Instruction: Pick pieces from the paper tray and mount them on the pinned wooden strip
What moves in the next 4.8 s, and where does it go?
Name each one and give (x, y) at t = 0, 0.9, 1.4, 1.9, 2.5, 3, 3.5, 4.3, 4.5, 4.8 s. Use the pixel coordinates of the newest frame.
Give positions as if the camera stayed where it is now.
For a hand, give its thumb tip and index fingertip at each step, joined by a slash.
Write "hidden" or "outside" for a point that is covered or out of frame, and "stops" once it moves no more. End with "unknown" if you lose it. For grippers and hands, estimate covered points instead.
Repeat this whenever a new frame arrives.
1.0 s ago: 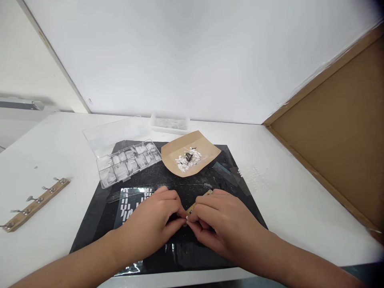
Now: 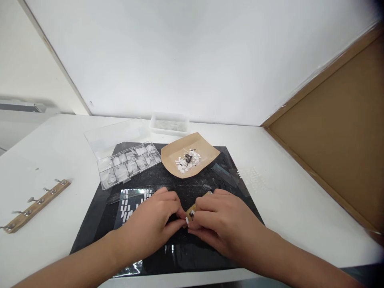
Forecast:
small metal stand with white nail tip: (187, 220) (186, 217) (186, 218) (187, 220) (187, 221) (187, 220) (184, 216) (191, 210) (209, 199) (221, 174)
left hand: (184, 219)/(185, 223) (181, 220)/(185, 226) (180, 220)/(184, 225) (185, 222)/(185, 224) (187, 226)/(189, 221) (188, 227)/(188, 224) (187, 217)/(188, 219) (187, 205)/(195, 204) (202, 197)/(213, 197) (196, 173)/(199, 153)
right hand: (192, 223)/(196, 229) (193, 220)/(196, 223) (193, 220)/(197, 221) (202, 184)/(202, 193) (211, 168)/(203, 171) (216, 162)/(207, 170) (211, 164)/(207, 174) (198, 213)/(183, 206) (210, 199)/(202, 198) (221, 179)/(220, 180)

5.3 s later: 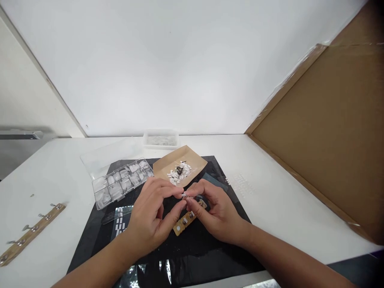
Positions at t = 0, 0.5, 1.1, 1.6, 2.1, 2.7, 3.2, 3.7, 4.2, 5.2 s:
small metal stand with white nail tip: (184, 195) (187, 199) (187, 202) (184, 203) (190, 204) (190, 199) (187, 202) (188, 202) (189, 203) (186, 204)
left hand: (181, 201)/(184, 193) (179, 199)/(184, 196) (181, 205)/(185, 204) (180, 205)/(182, 203) (182, 203)/(185, 203) (183, 203)/(188, 199) (183, 206)/(185, 205) stops
right hand: (188, 200)/(186, 198) (187, 205)/(187, 204) (190, 204)/(189, 205) (187, 208)/(186, 207) (188, 211)/(189, 207) (189, 202)/(195, 204) (188, 207)/(194, 208) (188, 207)/(194, 208) (188, 207)/(195, 209) (186, 205)/(181, 199)

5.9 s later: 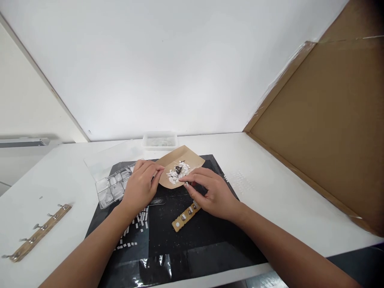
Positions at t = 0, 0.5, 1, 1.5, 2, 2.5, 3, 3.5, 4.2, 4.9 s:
small metal stand with white nail tip: (186, 183) (188, 182) (188, 182) (185, 198) (176, 226) (175, 230) (174, 226) stops
left hand: (162, 171)/(164, 170) (160, 173)/(159, 174) (158, 173)/(161, 170) (175, 218)/(170, 201) (161, 203)/(164, 200) (165, 210)/(165, 202) (165, 209)/(165, 202) (166, 212)/(165, 203) (167, 211)/(165, 204) (169, 222)/(168, 209)
right hand: (188, 185)/(179, 181) (189, 184)/(181, 181) (189, 184)/(182, 181) (184, 201)/(175, 198) (178, 228)/(175, 225) (177, 229)/(172, 225) (176, 225)/(171, 224) (185, 219)/(171, 222) (182, 222)/(179, 213) (181, 214)/(185, 213)

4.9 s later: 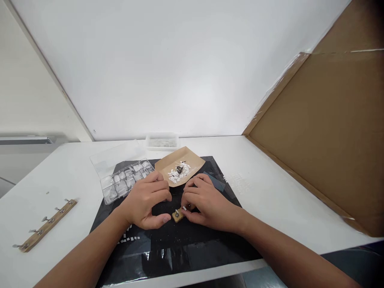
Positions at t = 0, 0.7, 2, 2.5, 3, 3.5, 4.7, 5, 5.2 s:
small metal stand with white nail tip: (184, 209) (195, 183) (185, 196) (183, 196) (183, 192) stops
left hand: (172, 215)/(170, 204) (173, 197)/(176, 194) (180, 198)/(185, 196) (178, 195)/(182, 194) (176, 194)/(183, 191) (178, 194)/(184, 187) (181, 192)/(183, 192) stops
right hand: (182, 210)/(186, 209) (191, 185)/(191, 184) (184, 200)/(185, 201) (183, 199)/(181, 201) (185, 193)/(180, 195) (186, 192)/(183, 193) stops

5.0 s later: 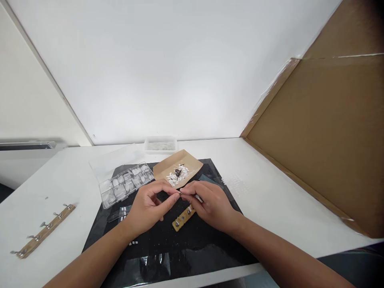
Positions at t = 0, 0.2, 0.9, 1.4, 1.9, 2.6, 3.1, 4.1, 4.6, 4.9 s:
small metal stand with white nail tip: (180, 193) (181, 193) (181, 195) (186, 187) (186, 203) (183, 213) (183, 219) stops
left hand: (178, 196)/(180, 196) (178, 195)/(181, 195) (174, 189)/(175, 191) (164, 174)/(166, 173) (177, 219)/(179, 198) (180, 252)/(180, 214) (182, 241)/(175, 222) (181, 236)/(178, 223) stops
right hand: (183, 195)/(182, 196) (183, 195)/(182, 195) (183, 195)/(180, 190) (187, 187)/(186, 178) (186, 205)/(186, 204) (185, 215)/(184, 215) (182, 224)/(184, 219) (185, 219)/(186, 217) (189, 214)/(190, 206) (189, 213)/(192, 210)

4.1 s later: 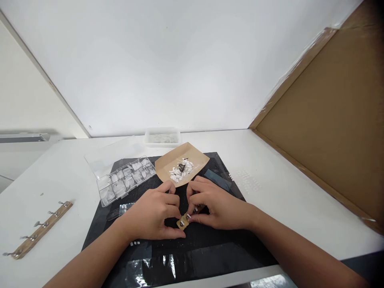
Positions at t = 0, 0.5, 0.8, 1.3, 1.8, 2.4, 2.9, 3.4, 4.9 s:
small metal stand with white nail tip: (194, 210) (194, 210) (195, 208) (193, 206) (193, 193) (188, 206) (189, 201) (186, 196) (186, 196)
left hand: (187, 238)/(182, 223) (186, 238)/(180, 223) (186, 239)/(180, 223) (185, 238)/(179, 223) (186, 232)/(181, 216) (184, 205)/(193, 204) (181, 199)/(186, 200) (179, 198)/(185, 196) (184, 199)/(186, 198)
right hand: (190, 220)/(191, 218) (195, 214)/(196, 205) (195, 212)/(198, 210) (192, 209)/(196, 208) (192, 195)/(190, 195) (187, 205)/(188, 206) (188, 208)/(188, 203) (188, 199)/(186, 199) (194, 194)/(189, 195)

